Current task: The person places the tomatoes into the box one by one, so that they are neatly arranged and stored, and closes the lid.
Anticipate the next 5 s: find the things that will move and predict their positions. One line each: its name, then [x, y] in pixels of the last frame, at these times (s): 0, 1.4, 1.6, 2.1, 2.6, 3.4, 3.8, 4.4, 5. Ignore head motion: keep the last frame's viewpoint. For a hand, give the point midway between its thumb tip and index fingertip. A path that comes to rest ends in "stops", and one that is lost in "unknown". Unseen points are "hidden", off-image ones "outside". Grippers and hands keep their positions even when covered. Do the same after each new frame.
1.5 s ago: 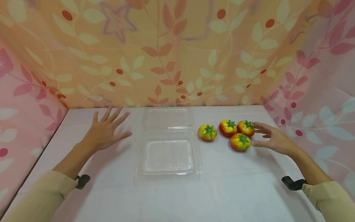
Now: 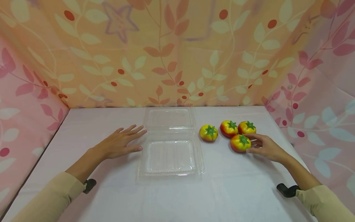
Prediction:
yellow-red tomato: [241, 144] [218, 129] [211, 126] [195, 128] [179, 130] [163, 140] [158, 142] [155, 144] [155, 145]
right hand: [246, 144] [222, 129] [214, 127] [198, 127] [182, 129] [165, 139] [160, 141] [155, 143] [157, 144]

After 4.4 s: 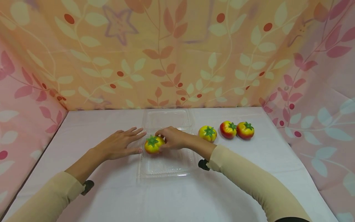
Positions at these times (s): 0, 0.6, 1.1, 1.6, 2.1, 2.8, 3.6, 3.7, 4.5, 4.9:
yellow-red tomato: [208, 134] [208, 134] [208, 134] [208, 134] [208, 134] [208, 134] [210, 135] [211, 135] [210, 125] [201, 126]
right hand: [155, 144] [156, 145] [159, 144] [185, 127] [210, 125] [212, 131] [210, 134] [210, 133] [210, 125] [200, 126]

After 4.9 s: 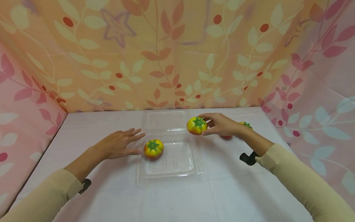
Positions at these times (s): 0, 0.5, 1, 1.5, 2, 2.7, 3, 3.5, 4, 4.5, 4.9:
yellow-red tomato: [197, 126] [185, 131] [174, 140] [163, 152] [159, 159] [157, 163] stops
right hand: [199, 126] [186, 131] [175, 140] [165, 152] [160, 159] [157, 164] [156, 164] [157, 164] [170, 148] [203, 127] [225, 121]

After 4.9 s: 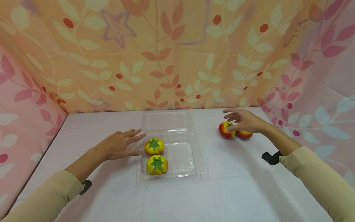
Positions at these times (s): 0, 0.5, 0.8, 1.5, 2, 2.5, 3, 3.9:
yellow-red tomato: [226, 130] [226, 130] [226, 130] [225, 130] [223, 129] [221, 129] [219, 129] [200, 125]
right hand: [225, 121] [237, 123] [234, 125] [229, 126] [225, 127] [221, 128] [219, 128] [200, 124]

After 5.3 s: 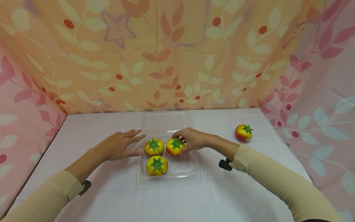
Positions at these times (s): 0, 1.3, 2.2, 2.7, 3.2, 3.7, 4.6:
yellow-red tomato: [243, 133] [243, 133] [243, 133] [243, 133] [243, 133] [245, 132] [235, 128]
right hand: [174, 148] [180, 142] [229, 121] [245, 123] [248, 129] [246, 132] [237, 129]

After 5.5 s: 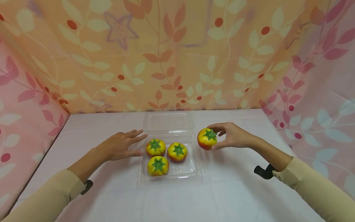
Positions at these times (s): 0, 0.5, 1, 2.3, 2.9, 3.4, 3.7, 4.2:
yellow-red tomato: [207, 139] [195, 149] [188, 157] [182, 162] [183, 163] [186, 163] stops
right hand: [208, 140] [195, 150] [188, 157] [181, 163] [182, 163] [190, 137] [197, 124] [200, 117]

